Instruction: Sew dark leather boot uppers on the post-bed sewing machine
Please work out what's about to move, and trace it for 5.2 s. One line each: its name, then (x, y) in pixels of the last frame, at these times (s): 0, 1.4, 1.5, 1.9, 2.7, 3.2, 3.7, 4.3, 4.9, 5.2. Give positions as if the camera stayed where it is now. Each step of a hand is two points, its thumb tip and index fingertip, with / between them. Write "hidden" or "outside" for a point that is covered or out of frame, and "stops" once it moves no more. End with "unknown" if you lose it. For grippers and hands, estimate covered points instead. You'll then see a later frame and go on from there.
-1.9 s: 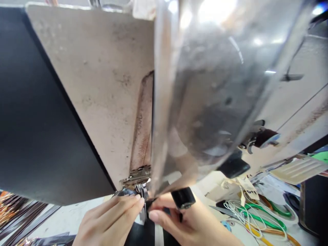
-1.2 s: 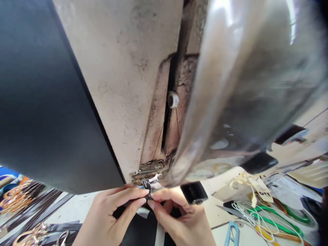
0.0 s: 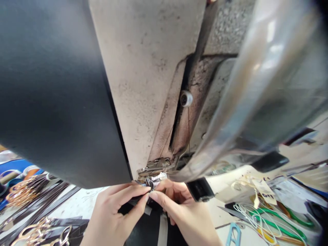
dark leather boot upper: (148, 226) (157, 218) (157, 217) (152, 217) (152, 216) (146, 212) (139, 220) outside (151, 237) (149, 234)
left hand: (143, 194)/(150, 192) (134, 207)/(144, 190) (134, 205)/(144, 190) (135, 196)/(144, 187) (134, 193)/(143, 189) (126, 176)/(128, 175) unknown

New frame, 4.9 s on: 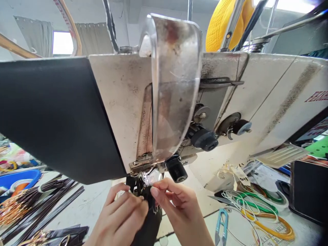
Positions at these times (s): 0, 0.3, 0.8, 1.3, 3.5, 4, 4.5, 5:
dark leather boot upper: (146, 222) (145, 220) (144, 216) (144, 221) hidden (138, 211) (143, 219) (144, 215)
left hand: (138, 201)/(149, 208) (137, 196)/(145, 195) (138, 195)/(144, 198) (135, 198)/(148, 202) unknown
right hand: (153, 189)/(150, 196) (150, 199)/(149, 194) (149, 195)/(150, 192) (155, 203)/(148, 202) unknown

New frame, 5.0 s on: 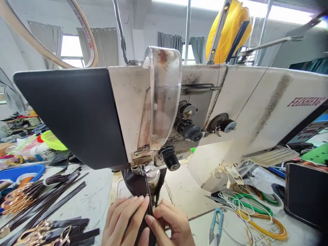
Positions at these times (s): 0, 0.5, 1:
dark leather boot upper: (142, 205) (144, 199) (142, 198)
right hand: (147, 216)/(153, 230) (147, 207)/(151, 217) (146, 192)/(146, 205)

